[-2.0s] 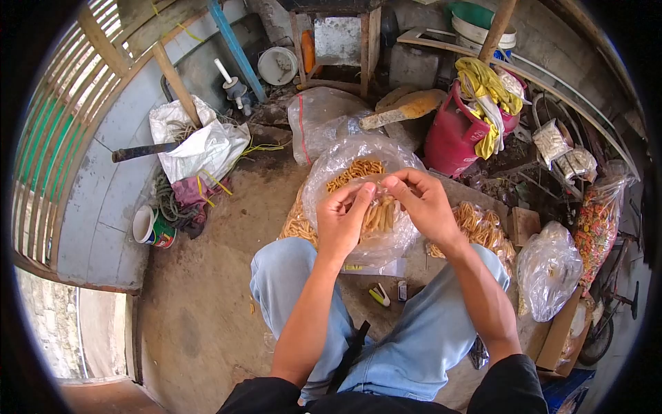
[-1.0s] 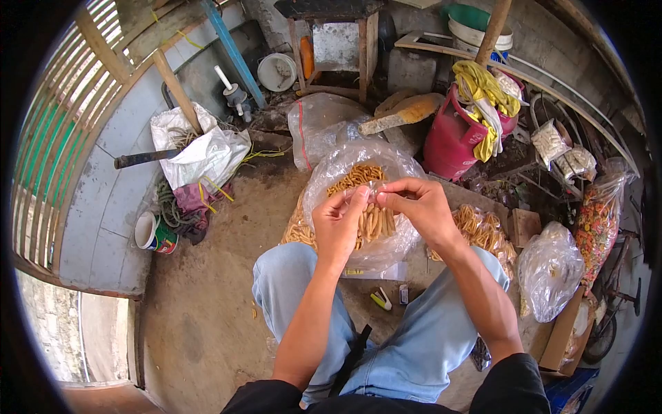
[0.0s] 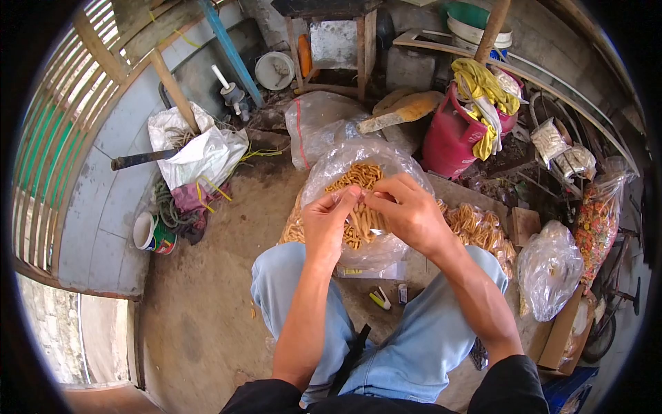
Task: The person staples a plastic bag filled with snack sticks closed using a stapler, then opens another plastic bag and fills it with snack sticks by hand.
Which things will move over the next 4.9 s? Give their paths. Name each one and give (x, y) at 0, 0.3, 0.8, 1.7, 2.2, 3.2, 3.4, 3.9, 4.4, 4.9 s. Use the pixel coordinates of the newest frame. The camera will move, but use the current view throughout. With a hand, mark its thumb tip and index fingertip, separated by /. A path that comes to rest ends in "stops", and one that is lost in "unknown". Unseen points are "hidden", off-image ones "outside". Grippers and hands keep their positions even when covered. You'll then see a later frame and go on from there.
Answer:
small filled snack bag: (364, 217) (370, 217) (375, 230) (384, 220) (379, 222) (379, 223) (379, 224) (381, 220) (360, 221) (371, 237)
left hand: (352, 187)/(358, 190) (354, 191)/(355, 188) (373, 203)/(371, 197) (374, 207)/(382, 190) (374, 207)/(378, 187) (376, 206)/(372, 196) (376, 208)/(371, 199) (378, 205)/(377, 198) (358, 198)/(360, 198) (371, 223)/(371, 221)
right hand: (384, 212)/(369, 196) (381, 211)/(374, 195) (379, 212)/(377, 205) (389, 194)/(384, 191) (385, 197)/(381, 191) (391, 199)/(387, 185) (389, 203)/(384, 196) (390, 198)/(389, 193) (386, 237)/(390, 250) (369, 302)/(379, 283)

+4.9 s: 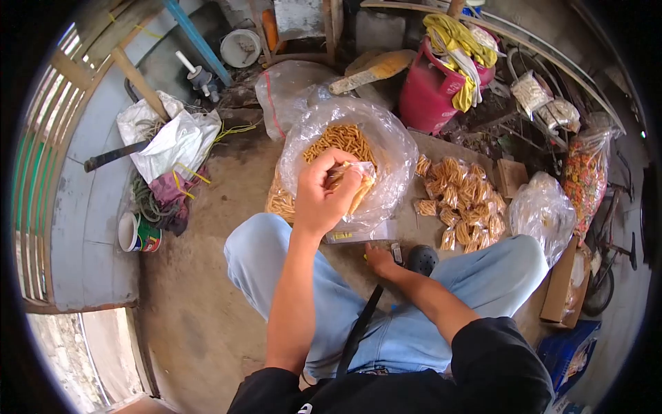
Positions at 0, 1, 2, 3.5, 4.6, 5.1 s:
small filled snack bag: (358, 186) (367, 181) (377, 188) (438, 200) hidden hidden
lime green stapler: (387, 236) (411, 176) (429, 165) (462, 192) (376, 249) (380, 251)
left hand: (356, 171)/(355, 170) (382, 178)/(375, 169) (371, 165)/(375, 164) (420, 191)/(410, 176) (357, 215)/(341, 186) (358, 200)/(357, 164)
right hand: (363, 265)/(371, 244) (409, 200)/(400, 171) (421, 157)/(397, 147) (449, 203)/(450, 203) (376, 255)/(381, 239) (393, 223)/(402, 226)

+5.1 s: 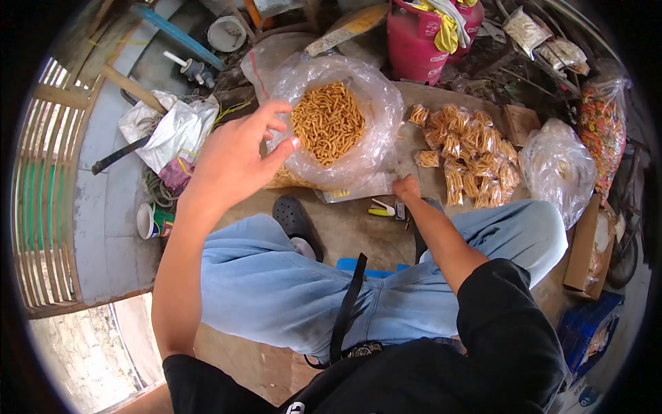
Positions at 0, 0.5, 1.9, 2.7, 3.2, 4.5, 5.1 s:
small clear plastic bag: hidden (382, 184) (383, 183) (398, 179) (379, 135) (279, 113) (258, 107)
left hand: (290, 144)/(285, 110) (295, 146)/(295, 123) (273, 167)/(276, 149) (286, 169)/(289, 150) (304, 163)/(301, 136) (268, 121)/(273, 115) (234, 97)/(243, 97)
right hand: (392, 179)/(404, 182) (404, 183)/(405, 181) (403, 174)/(408, 174) (417, 168)/(416, 173) (392, 107)/(399, 116) (285, 101)/(285, 93) (286, 78)/(275, 80)

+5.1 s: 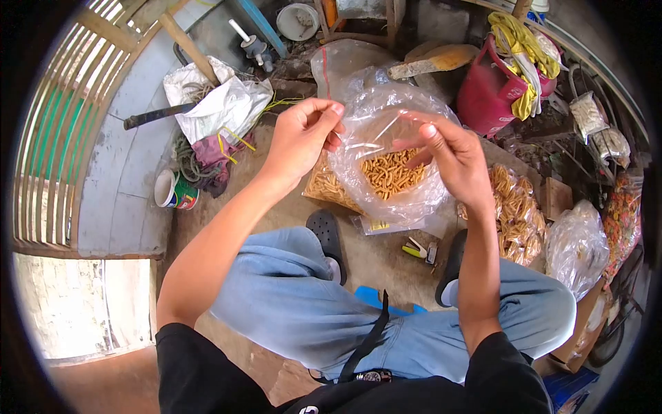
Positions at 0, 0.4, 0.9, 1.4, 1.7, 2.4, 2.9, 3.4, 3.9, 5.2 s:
small clear plastic bag: (370, 137) (357, 136) (347, 124) (363, 129) (365, 133) (376, 135) (376, 119) (381, 123) (371, 126) (370, 127)
left hand: (342, 111)/(348, 113) (377, 153)/(371, 101) (344, 145)/(345, 111) (357, 151)/(359, 117) (357, 154)/(363, 121) (366, 154)/(376, 119) (368, 143)/(378, 106) (371, 145)/(381, 108) (362, 149)/(372, 111) (362, 149)/(371, 112)
right hand: (422, 125)/(402, 117) (370, 123)/(359, 119) (418, 81)/(407, 78) (412, 141)/(416, 134) (402, 134)/(414, 121) (407, 147)/(410, 134) (409, 152)/(405, 150) (402, 171)/(403, 165) (411, 160)/(407, 158) (396, 165)/(394, 161)

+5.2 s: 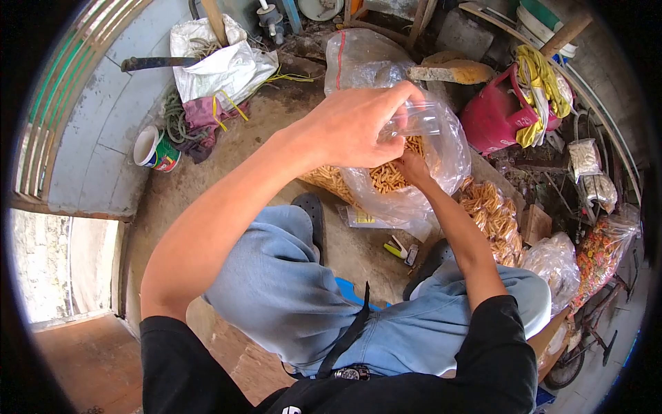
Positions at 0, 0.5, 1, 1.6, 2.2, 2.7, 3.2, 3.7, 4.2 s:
small clear plastic bag: (413, 120) (413, 118) (417, 109) (439, 134) (440, 130) (461, 138) (477, 87) (454, 80) (450, 76)
pair of snack sticks: hidden hidden (502, 83) (482, 155) (479, 133) (446, 149) (466, 97) (447, 99) (443, 93)
left hand: (398, 140)/(418, 106) (398, 138)/(417, 102) (409, 139)/(427, 92) (428, 165)/(453, 110) (433, 158)/(454, 100) (445, 163)/(467, 102) (403, 43)/(439, 86) (418, 59)/(434, 70) (412, 50)/(424, 65)
right hand: (395, 162)/(393, 158) (394, 160)/(394, 156) (527, 112)/(524, 87) (515, 173)/(513, 145) (542, 152)/(552, 131) (499, 170)/(508, 138) (515, 123)/(519, 109) (485, 132)/(487, 101) (484, 128)/(480, 97)

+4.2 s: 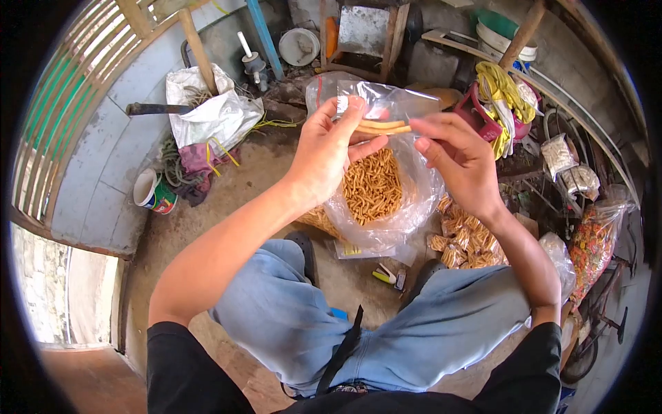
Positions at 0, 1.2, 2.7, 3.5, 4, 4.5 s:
small clear plastic bag: (387, 112) (346, 101) (347, 101) (360, 100) (369, 104) (392, 116)
pair of snack sticks: (383, 127) (338, 117) (339, 117) (352, 117) (361, 120) (381, 132)
pair of snack sticks: hidden hidden hidden (383, 179) (459, 112) (436, 127)
left hand: (354, 98)/(367, 108) (312, 92)/(325, 95) (315, 95)/(326, 96) (326, 92)/(337, 95) (337, 94)/(349, 99) (357, 105)/(369, 108)
right hand: (421, 148)/(416, 123) (382, 174)/(383, 171) (382, 206)/(380, 202) (389, 181)/(388, 179) (482, 128)/(477, 108) (467, 143)/(465, 128)

